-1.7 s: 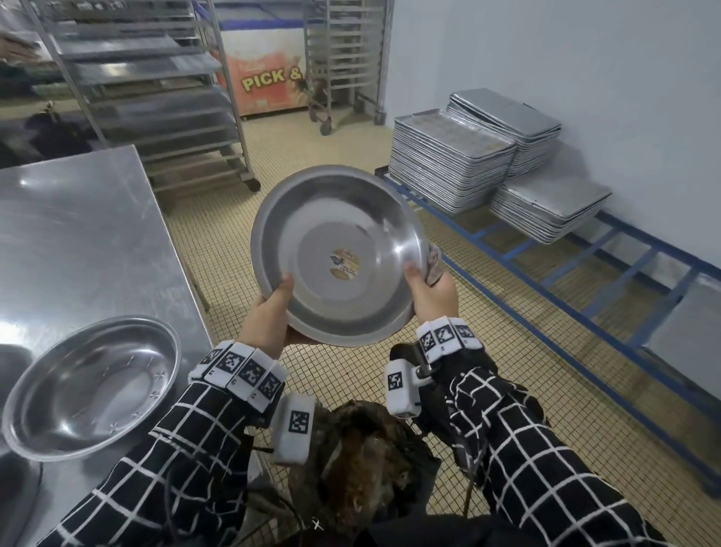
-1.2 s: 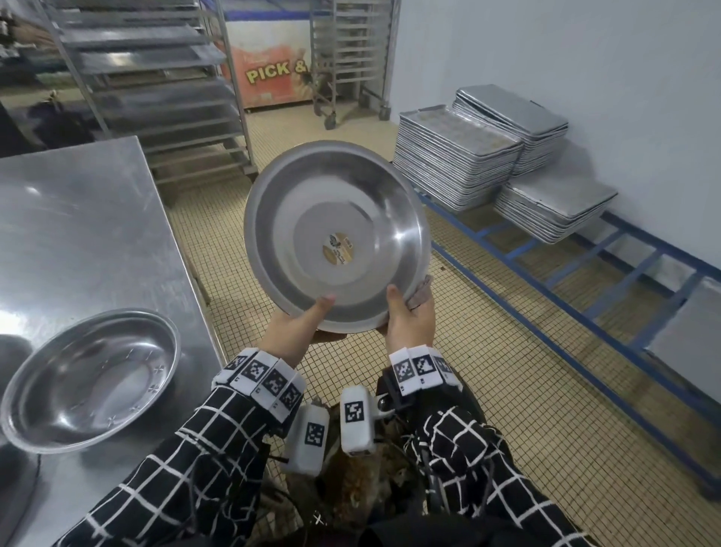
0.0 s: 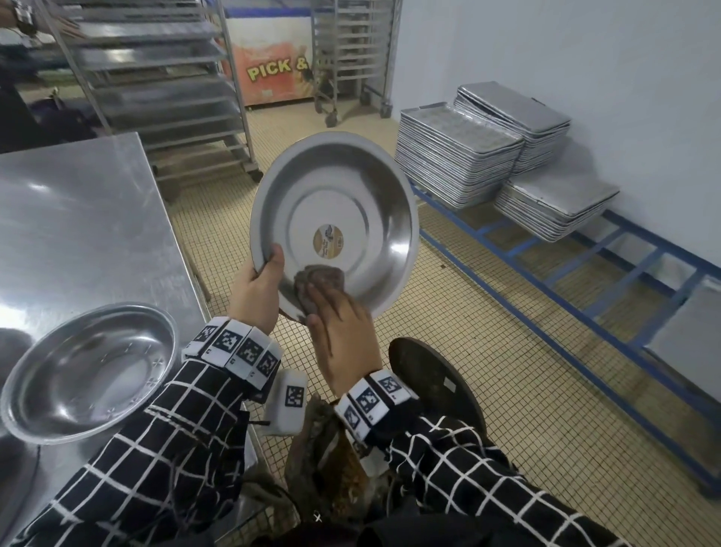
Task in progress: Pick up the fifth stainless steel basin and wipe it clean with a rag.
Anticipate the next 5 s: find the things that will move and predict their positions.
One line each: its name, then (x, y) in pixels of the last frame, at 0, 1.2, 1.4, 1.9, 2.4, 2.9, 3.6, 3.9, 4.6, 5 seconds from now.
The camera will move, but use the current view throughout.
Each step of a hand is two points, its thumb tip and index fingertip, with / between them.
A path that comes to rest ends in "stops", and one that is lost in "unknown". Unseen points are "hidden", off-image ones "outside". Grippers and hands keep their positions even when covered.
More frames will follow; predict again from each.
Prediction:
steel basin with round sticker inside: (335, 227) (332, 256) (322, 249) (330, 244) (336, 226) (326, 224) (333, 259) (321, 235) (327, 248) (323, 227)
gray-brown rag: (319, 284) (414, 289) (405, 291) (297, 292) (348, 276) (375, 271) (418, 283) (405, 289) (311, 299) (312, 285)
left hand: (280, 245)/(291, 258) (315, 305)/(304, 293) (303, 303)/(297, 295) (281, 259)/(287, 272) (284, 231)/(295, 242) (271, 233)/(281, 243) (291, 282)/(278, 273) (309, 291)/(304, 284) (268, 253)/(280, 265) (268, 240)/(281, 247)
right hand: (312, 310)/(307, 285) (394, 286)/(403, 283) (390, 287)/(392, 284) (286, 330)/(291, 289) (337, 298)/(338, 273) (366, 299)/(374, 265) (395, 282)/(405, 274) (386, 282)/(392, 272) (314, 334)/(316, 297) (308, 310)/(305, 280)

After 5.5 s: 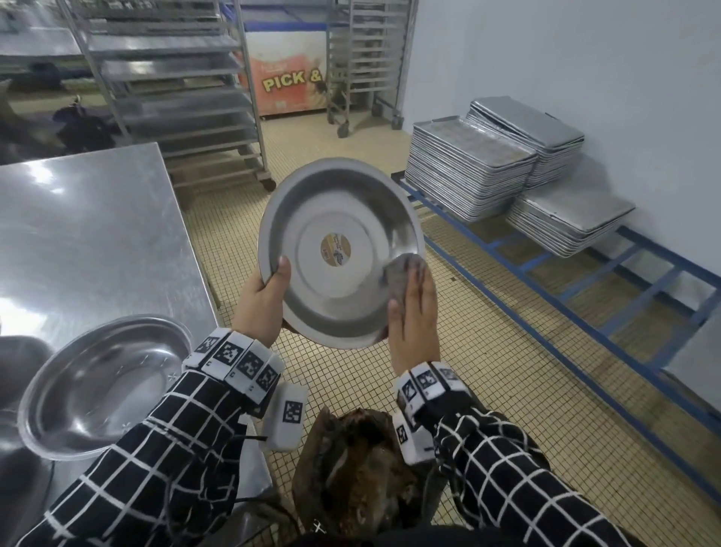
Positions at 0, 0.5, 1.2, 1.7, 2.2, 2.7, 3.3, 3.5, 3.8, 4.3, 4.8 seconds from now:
steel basin with round sticker inside: (340, 253) (340, 312) (324, 241) (322, 267) (321, 258) (328, 283) (333, 291) (333, 257) (294, 267) (326, 292) (328, 280)
gray-brown rag: (401, 273) (425, 282) (414, 294) (294, 323) (308, 317) (389, 286) (418, 297) (418, 296) (389, 308) (306, 343) (316, 341)
left hand: (283, 254)/(297, 269) (288, 297)/(292, 308) (308, 302)/(300, 294) (266, 271)/(280, 282) (265, 259)/(282, 272) (271, 272)/(286, 291) (284, 305)/(275, 281) (298, 301)/(288, 278) (253, 291)/(254, 284) (266, 275)/(278, 284) (267, 269)/(279, 284)
right hand: (391, 298)/(414, 266) (410, 292)/(413, 295) (395, 290)/(406, 276) (285, 362)/(287, 316) (310, 339)/(302, 322) (383, 308)/(391, 276) (401, 301)/(405, 299) (396, 292)/(399, 291) (383, 309)/(383, 311) (313, 367)/(309, 331) (321, 360)/(314, 346)

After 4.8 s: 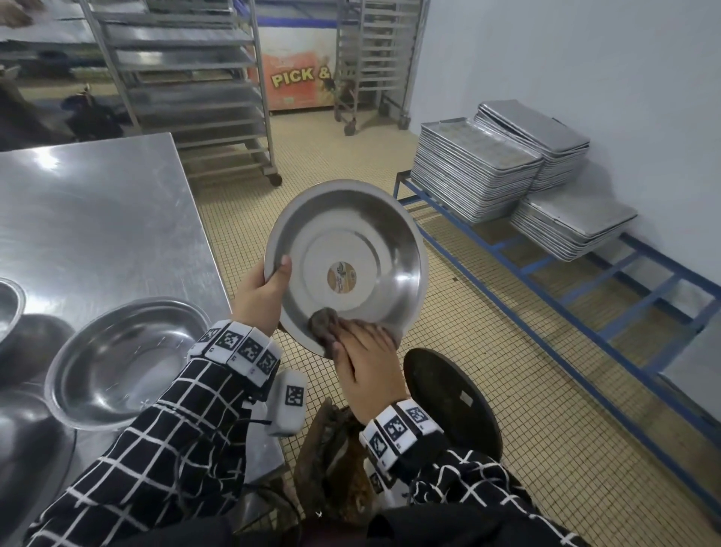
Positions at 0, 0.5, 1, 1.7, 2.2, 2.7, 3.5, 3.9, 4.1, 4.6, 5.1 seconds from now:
steel basin with round sticker inside: (346, 268) (349, 298) (346, 291) (342, 293) (351, 273) (340, 258) (339, 273) (356, 248) (346, 265) (353, 242) (336, 269)
gray-brown rag: (330, 327) (423, 269) (432, 288) (429, 295) (437, 285) (421, 285) (433, 266) (433, 278) (433, 268) (431, 273) (424, 257)
left hand: (289, 255)/(299, 270) (299, 278)/(309, 284) (286, 277)/(296, 279) (279, 273)/(307, 288) (294, 261)/(299, 262) (299, 286)/(312, 295) (276, 259)/(295, 270) (334, 282)/(322, 278) (289, 252)/(304, 253) (320, 278)/(336, 288) (273, 252)/(295, 266)
right hand: (335, 345)/(328, 332) (417, 286)/(425, 274) (420, 287)/(420, 298) (414, 289)/(409, 300) (423, 279)/(417, 289) (407, 281)/(403, 290) (421, 261)/(415, 272) (418, 269)/(417, 277) (417, 265)/(415, 271) (417, 264)/(415, 272) (409, 254)/(408, 267)

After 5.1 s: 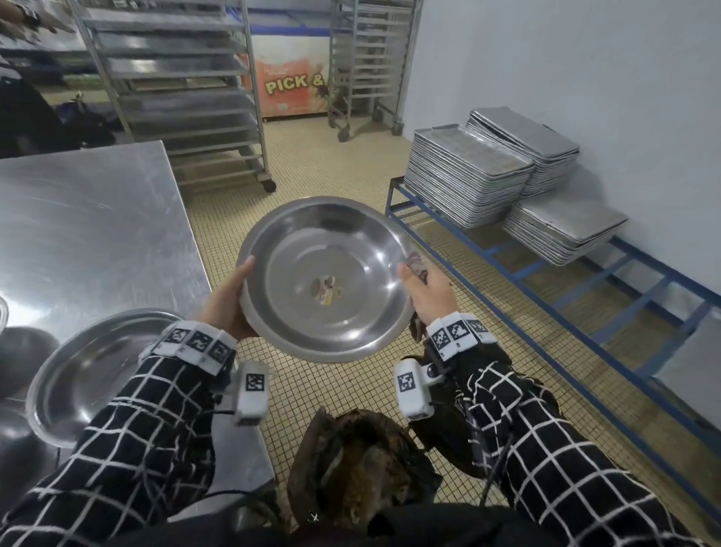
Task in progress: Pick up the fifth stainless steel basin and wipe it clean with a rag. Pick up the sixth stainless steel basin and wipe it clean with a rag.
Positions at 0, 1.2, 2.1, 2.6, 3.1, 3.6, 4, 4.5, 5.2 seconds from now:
steel basin with round sticker inside: (327, 279) (105, 282) (93, 265) stops
steel basin with barcode label: (18, 460) (18, 460) (18, 460) (18, 460) (18, 460) outside outside outside outside
gray-brown rag: (415, 266) (204, 263) (164, 237) (155, 235) outside outside outside outside (224, 449)
left hand: (262, 263)/(285, 276) outside (36, 299)/(15, 301) (24, 306)/(4, 310) outside outside outside outside outside
right hand: (399, 263)/(398, 276) (178, 263)/(189, 270) (154, 249)/(167, 251) (148, 237)/(159, 250) outside outside outside outside (236, 465)/(232, 452)

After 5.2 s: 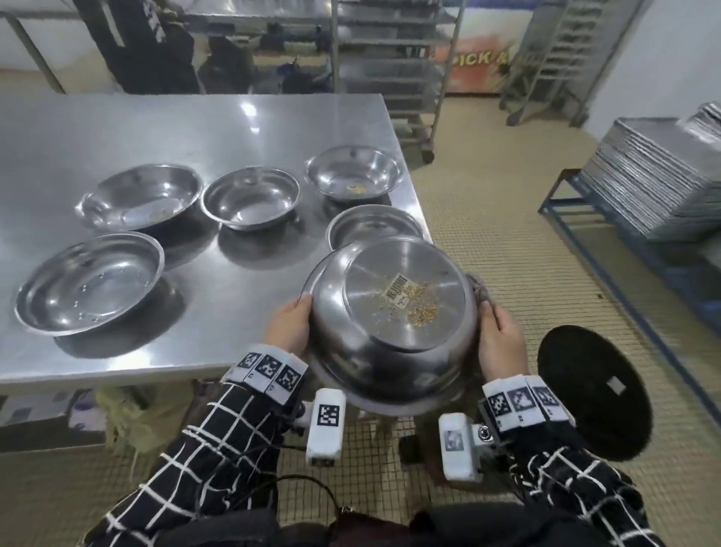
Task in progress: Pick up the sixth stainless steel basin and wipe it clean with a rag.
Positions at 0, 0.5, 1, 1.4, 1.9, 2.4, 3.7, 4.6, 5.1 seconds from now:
steel basin with barcode label: (392, 321) (515, 292) (517, 262) (512, 241) (517, 246) (518, 238) (555, 236) (568, 248) (571, 287)
gray-brown rag: (479, 290) (629, 269) (624, 222) (569, 236) (567, 196) (576, 273) (637, 192) (667, 242) (620, 228)
left hand: (319, 288)/(330, 304) (458, 255)/(445, 272) (480, 219)/(475, 234) (482, 200)/(477, 210) (495, 204)/(500, 214) (497, 195)/(498, 204) (538, 187)/(553, 196) (544, 191)/(557, 204) (593, 213)/(590, 234)
right hand: (492, 298)/(477, 298) (634, 274)/(617, 282) (628, 229)/(623, 217) (580, 260)/(573, 241) (578, 205)/(574, 192) (593, 285)/(589, 269) (636, 209)/(647, 190) (661, 254)/(656, 242) (614, 241)/(612, 230)

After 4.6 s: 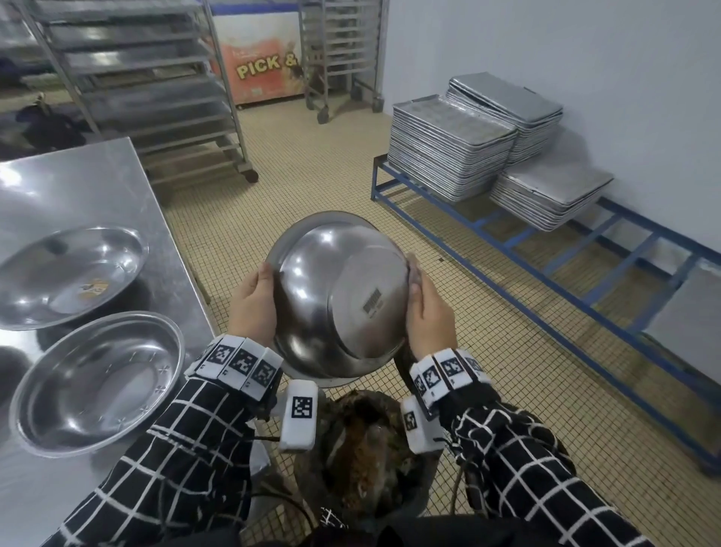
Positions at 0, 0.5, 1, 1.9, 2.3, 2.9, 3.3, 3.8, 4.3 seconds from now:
steel basin with barcode label: (338, 298) (357, 339) (355, 336) (363, 349) (359, 366) (352, 356) (347, 342) (350, 343) (356, 358)
gray-brown rag: (412, 268) (357, 280) (392, 272) (438, 309) (379, 308) (389, 295) (393, 281) (411, 294) (428, 324)
left hand: (269, 261)/(290, 270) (326, 272)/(338, 291) (316, 278)/(324, 304) (310, 287)/(321, 298) (347, 313)/(345, 322) (323, 292)/(324, 319) (308, 286)/(309, 312) (306, 283)/(310, 311) (299, 320)/(304, 311)
right hand: (409, 286)/(406, 268) (353, 301)/(355, 280) (396, 286)/(388, 276) (438, 303)/(425, 314) (382, 310)/(380, 314) (392, 314)/(386, 306) (395, 303)/(395, 282) (411, 305)/(405, 293) (427, 318)/(418, 329)

